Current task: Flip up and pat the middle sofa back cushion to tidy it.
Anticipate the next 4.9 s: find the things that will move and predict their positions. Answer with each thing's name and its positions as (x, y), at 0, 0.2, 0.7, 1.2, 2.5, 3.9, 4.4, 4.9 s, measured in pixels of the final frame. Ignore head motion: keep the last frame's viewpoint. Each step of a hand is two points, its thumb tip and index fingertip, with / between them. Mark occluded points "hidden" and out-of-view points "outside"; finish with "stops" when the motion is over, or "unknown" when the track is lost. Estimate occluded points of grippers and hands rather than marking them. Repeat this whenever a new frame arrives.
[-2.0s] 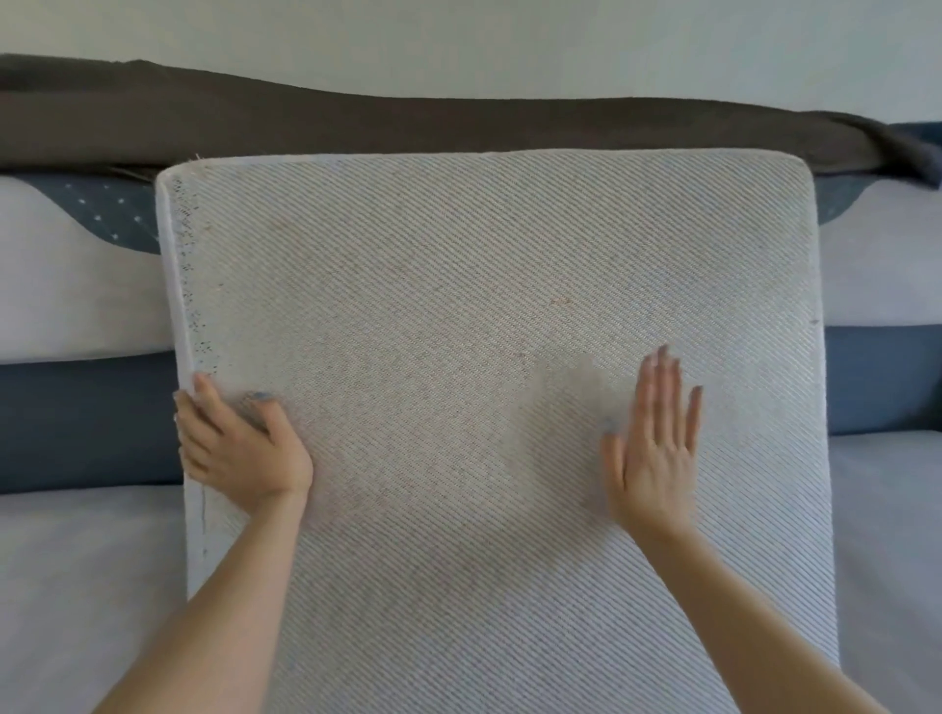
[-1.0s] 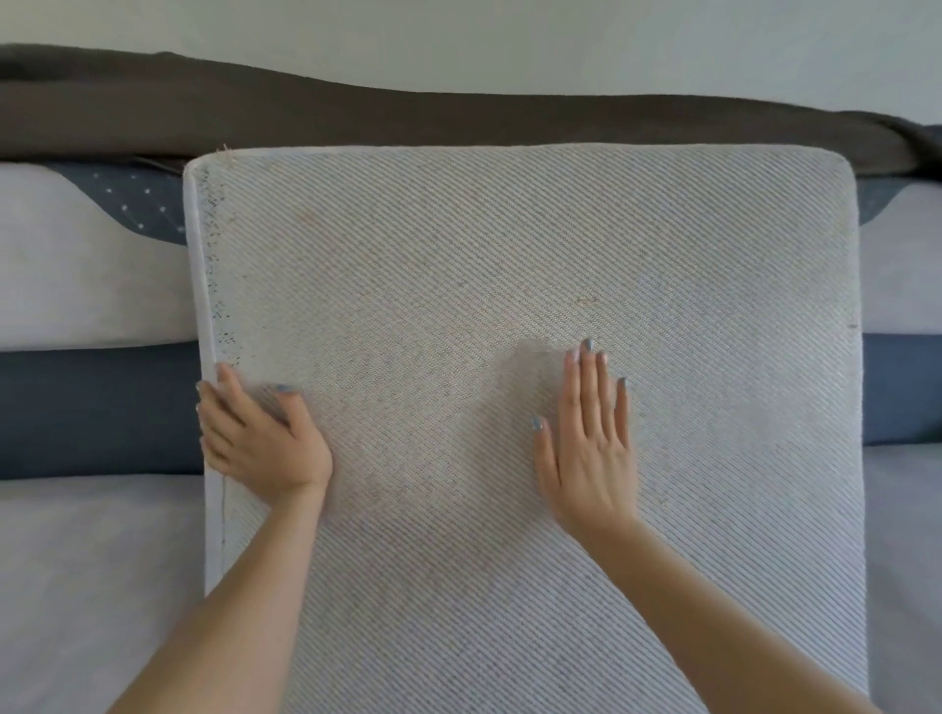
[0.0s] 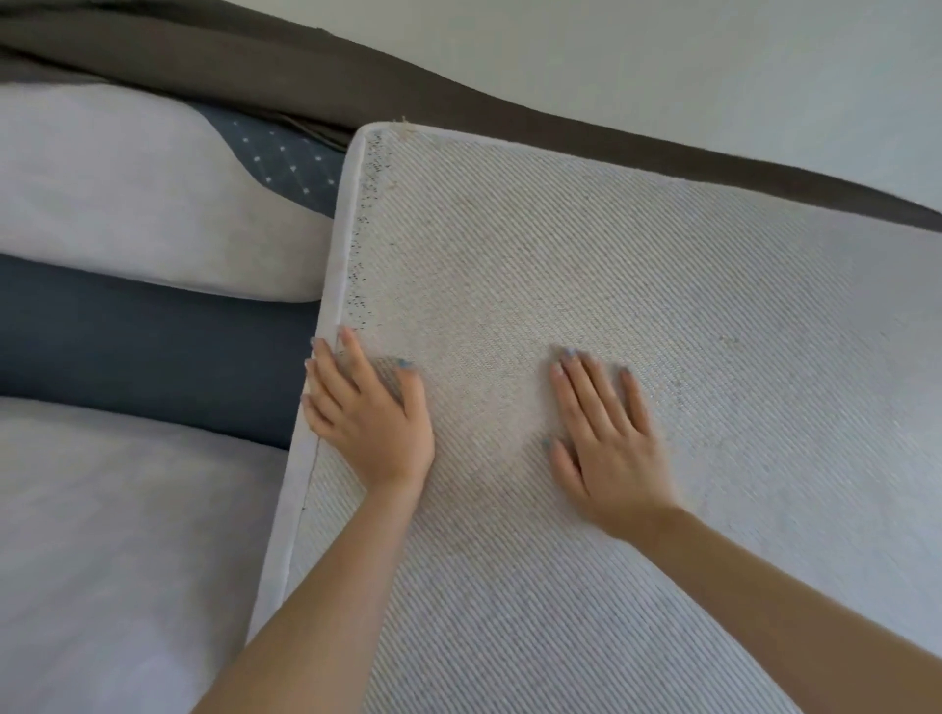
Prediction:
light grey woven sofa cushion: (626, 471) (630, 470) (626, 486) (626, 486) (626, 486) (627, 519) stops
left hand: (398, 365)/(343, 333) (399, 373)/(346, 337) (411, 516)/(323, 419) (428, 536)/(310, 434) (327, 534)/(289, 486) (450, 579)/(304, 479) (448, 573)/(309, 481) (446, 572)/(308, 478)
right hand: (555, 429)/(566, 360) (530, 431)/(538, 361) (468, 431)/(482, 358) (419, 433)/(414, 362) (323, 502)/(297, 440) (557, 546)/(559, 482) (580, 585)/(592, 513) (632, 593)/(644, 521)

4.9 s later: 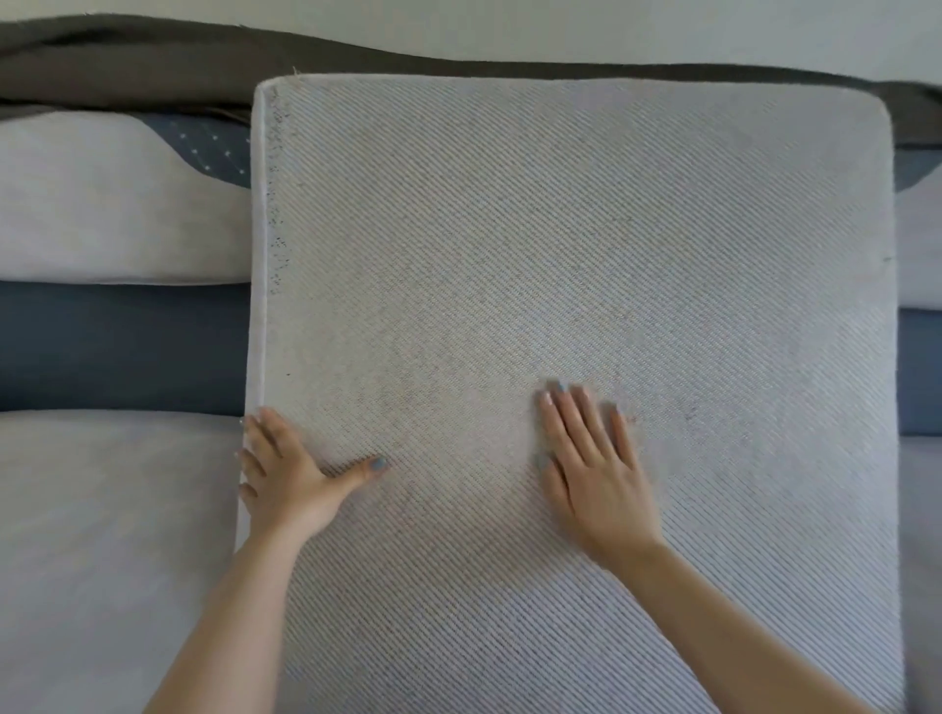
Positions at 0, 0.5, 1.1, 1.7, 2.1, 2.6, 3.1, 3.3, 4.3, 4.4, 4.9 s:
light grey woven sofa cushion: (571, 409) (569, 405) (550, 401) (555, 401) (549, 401) stops
right hand: (548, 451)/(553, 389) (574, 451)/(582, 389) (623, 438)/(636, 380) (676, 425)/(713, 374) (703, 426)/(729, 376) (748, 439)/(798, 402) (764, 428)/(814, 395) (790, 440)/(849, 417) (831, 440)/(896, 443) (840, 461)/(902, 464) (804, 499)/(866, 495)

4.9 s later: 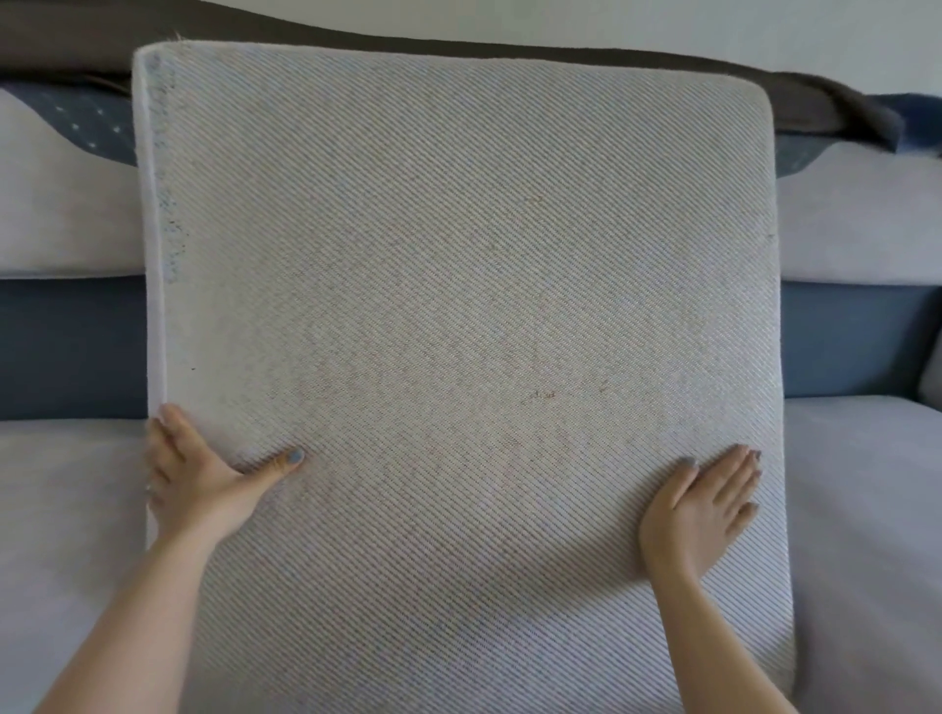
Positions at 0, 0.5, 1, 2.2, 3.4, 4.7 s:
light grey woven sofa cushion: (467, 383) (474, 380) (477, 380) (471, 375) (438, 384) (426, 376)
left hand: (303, 455)/(166, 405) (303, 452)/(165, 404) (302, 455)/(165, 405) (301, 454)/(162, 405) (293, 448)/(159, 404) (173, 494)/(160, 464)
right hand: (702, 460)/(755, 451) (650, 471)/(705, 455) (601, 467)/(647, 438) (446, 472)/(476, 413) (340, 490)/(340, 424) (221, 520)/(199, 456)

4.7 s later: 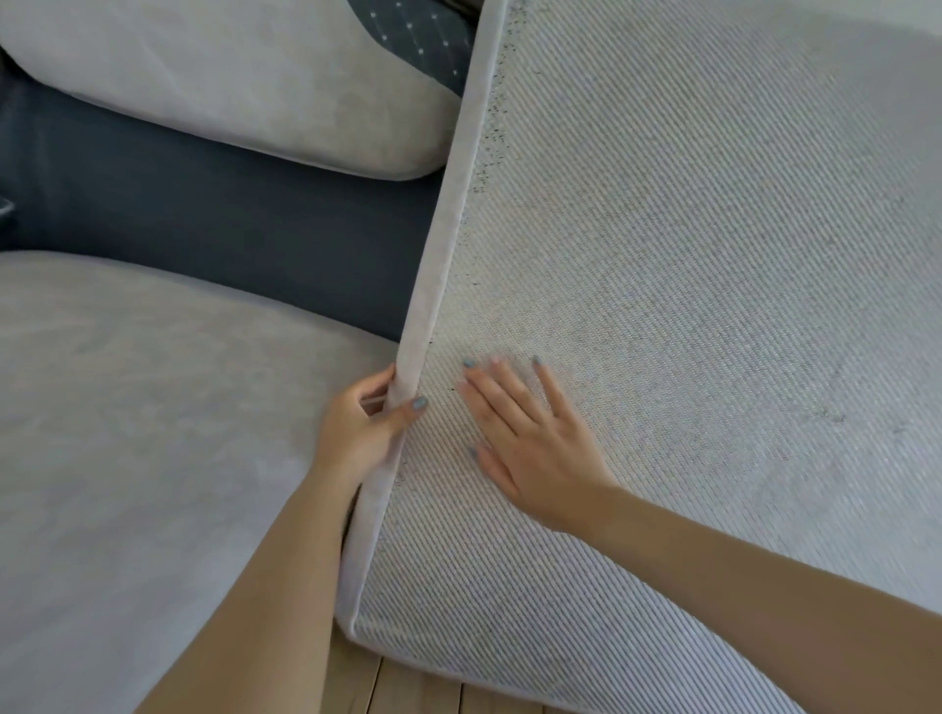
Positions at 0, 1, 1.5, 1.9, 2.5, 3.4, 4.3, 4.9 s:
light grey woven sofa cushion: (721, 361) (721, 364) (719, 368) (725, 369) (738, 373) (733, 370) (731, 372) (723, 374)
left hand: (426, 400)/(404, 367) (339, 385)/(386, 402) (368, 383)/(397, 400) (408, 404)/(393, 393) (495, 465)/(389, 372) (479, 454)/(394, 392) (526, 496)/(408, 399) (518, 492)/(411, 402)
right hand: (476, 440)/(471, 373) (410, 449)/(402, 393) (420, 512)/(395, 468) (458, 538)/(431, 483) (538, 584)/(508, 528) (624, 570)/(619, 514) (692, 585)/(699, 529) (774, 589)/(806, 537)

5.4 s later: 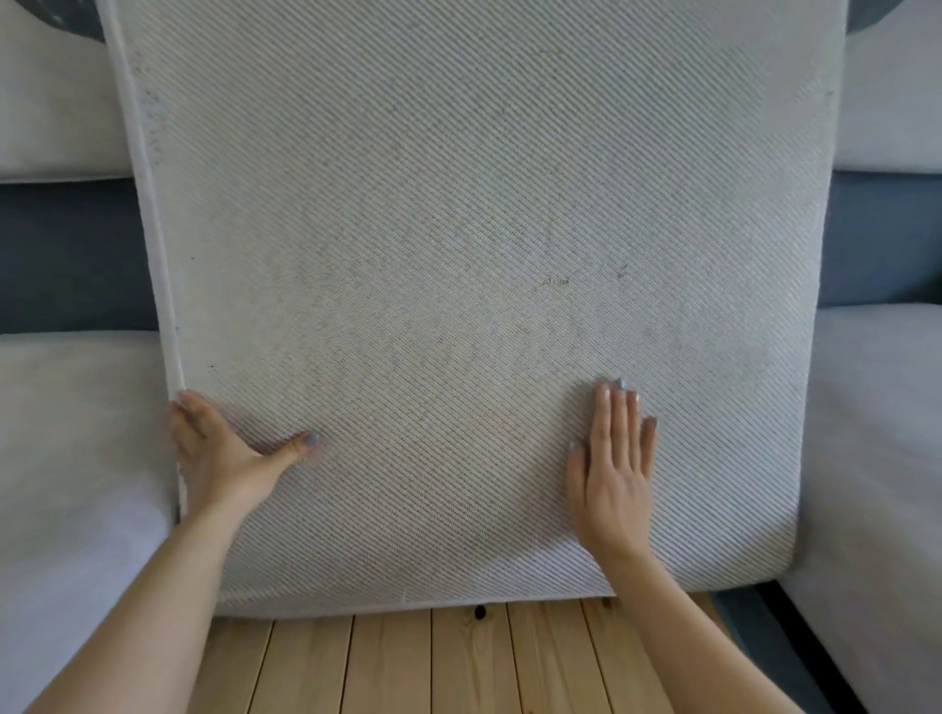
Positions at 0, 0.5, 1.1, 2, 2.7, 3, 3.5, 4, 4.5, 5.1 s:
right hand: (582, 440)/(611, 388) (608, 431)/(644, 384) (646, 425)/(693, 388) (721, 408)/(778, 391) (745, 406)/(794, 395) (755, 424)/(800, 415) (739, 472)/(786, 466) (674, 479)/(723, 462) (607, 477)/(655, 441) (531, 523)/(558, 472)

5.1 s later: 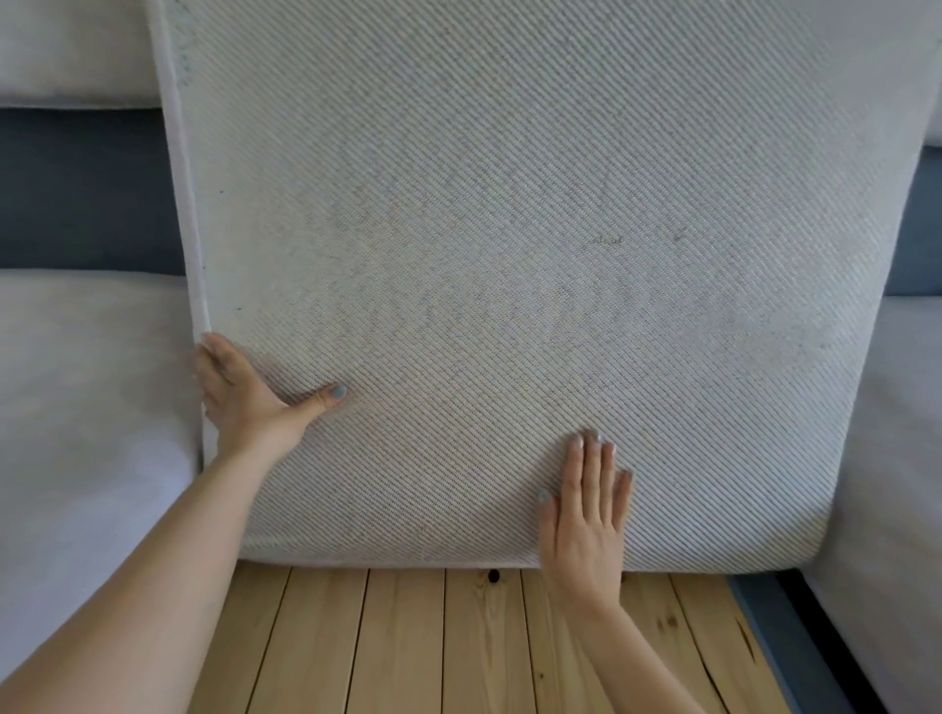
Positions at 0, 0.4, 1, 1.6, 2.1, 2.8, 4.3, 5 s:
light grey woven sofa cushion: (533, 221) (526, 218) (522, 218) (514, 216) (510, 217) (495, 218) (518, 218) (518, 218)
left hand: (343, 389)/(209, 330) (344, 386)/(202, 331) (328, 401)/(203, 332) (241, 399)/(198, 332) (219, 407)/(195, 343) (206, 419)/(197, 341) (319, 457)/(223, 405) (397, 590)/(380, 575)
right hand: (554, 491)/(585, 442) (498, 513)/(506, 459) (450, 515)/(420, 472) (383, 521)/(333, 486) (325, 530)/(276, 495) (298, 534)/(246, 503) (447, 588)/(376, 578) (507, 580)/(445, 579)

